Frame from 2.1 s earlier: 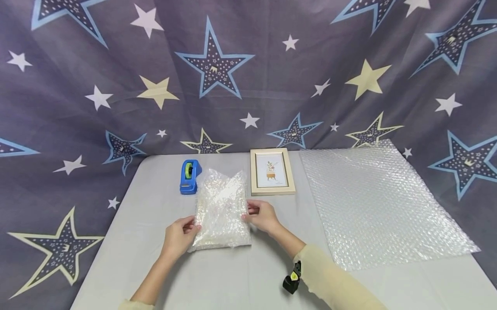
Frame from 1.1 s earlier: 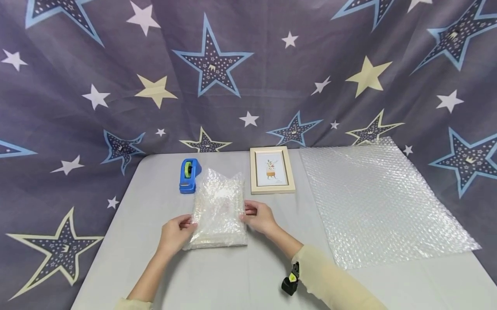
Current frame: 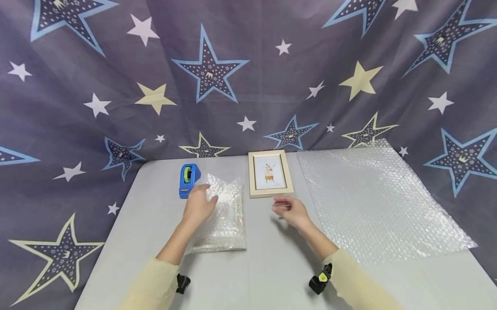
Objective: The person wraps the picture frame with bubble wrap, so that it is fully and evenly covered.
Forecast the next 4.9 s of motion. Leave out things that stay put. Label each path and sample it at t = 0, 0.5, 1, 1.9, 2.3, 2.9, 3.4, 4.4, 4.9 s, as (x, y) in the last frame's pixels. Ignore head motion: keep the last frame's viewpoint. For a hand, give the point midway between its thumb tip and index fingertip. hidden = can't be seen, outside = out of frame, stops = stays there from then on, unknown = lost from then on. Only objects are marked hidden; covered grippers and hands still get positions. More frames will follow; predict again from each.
light wooden picture frame: (269, 173) (269, 173) (269, 173) (270, 173) (274, 168) (291, 164) (329, 172) (357, 190) (341, 192)
clear bubble wrap sheet: (375, 201) (375, 201) (375, 201) (375, 201) (375, 201) (375, 201) (375, 201) (369, 200) (351, 203)
left hand: (209, 190) (244, 175) (250, 176) (253, 177) (251, 169) (269, 164) (302, 168) (322, 197) (308, 205)
right hand: (270, 204) (301, 194) (291, 185) (282, 179) (289, 178) (307, 178) (343, 182) (369, 203) (355, 202)

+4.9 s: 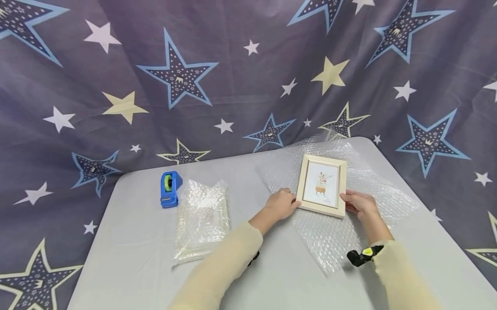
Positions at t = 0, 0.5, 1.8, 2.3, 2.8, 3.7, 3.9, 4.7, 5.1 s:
light wooden picture frame: (322, 185) (302, 189) (295, 189) stops
clear bubble wrap sheet: (332, 195) (309, 194) (296, 196) stops
left hand: (292, 201) (273, 203) (269, 200) (269, 201) (269, 201) (268, 199) (268, 199) (268, 203) (266, 221)
right hand: (336, 194) (316, 193) (309, 192) (310, 189) (309, 188) (310, 189) (309, 191) (311, 192) (314, 204)

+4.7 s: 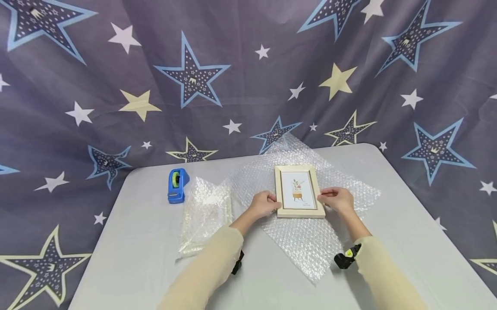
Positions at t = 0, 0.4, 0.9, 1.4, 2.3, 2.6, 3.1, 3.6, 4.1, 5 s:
left hand: (273, 203) (270, 221) (273, 238) (273, 235) (272, 218) (275, 211) (274, 200) (272, 201) (285, 200) (294, 208)
right hand: (315, 194) (318, 206) (319, 230) (316, 238) (324, 221) (323, 205) (317, 189) (314, 190) (313, 191) (310, 172)

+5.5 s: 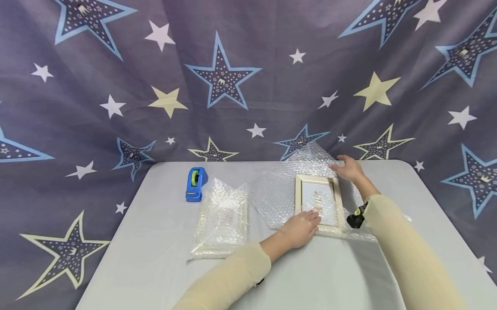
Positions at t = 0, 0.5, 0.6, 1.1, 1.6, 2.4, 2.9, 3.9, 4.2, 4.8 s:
right hand: (328, 161) (326, 163) (325, 163) (317, 172) (304, 176) (295, 181) (297, 185) (311, 194) (314, 197) (310, 208)

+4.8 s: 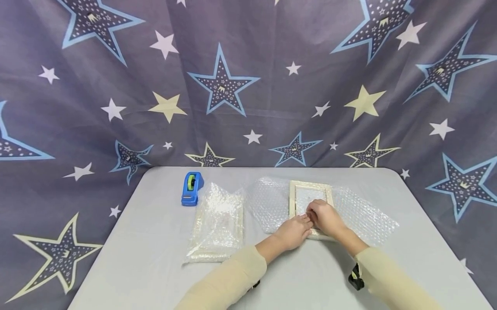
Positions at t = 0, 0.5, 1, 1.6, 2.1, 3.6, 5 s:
clear bubble wrap sheet: (311, 208) (312, 208) (312, 208) (313, 209) (313, 209) (313, 210) (329, 211)
left hand: (307, 226) (303, 230) (302, 226) (281, 205) (258, 187) (240, 184) (298, 167)

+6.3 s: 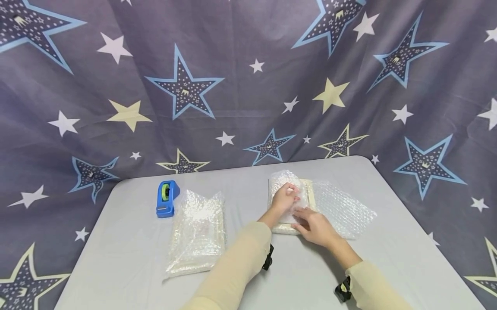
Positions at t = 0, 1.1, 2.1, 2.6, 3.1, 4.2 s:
left hand: (292, 190) (283, 198) unknown
right hand: (287, 218) (288, 218) (296, 203) (300, 203) (307, 201) (368, 213)

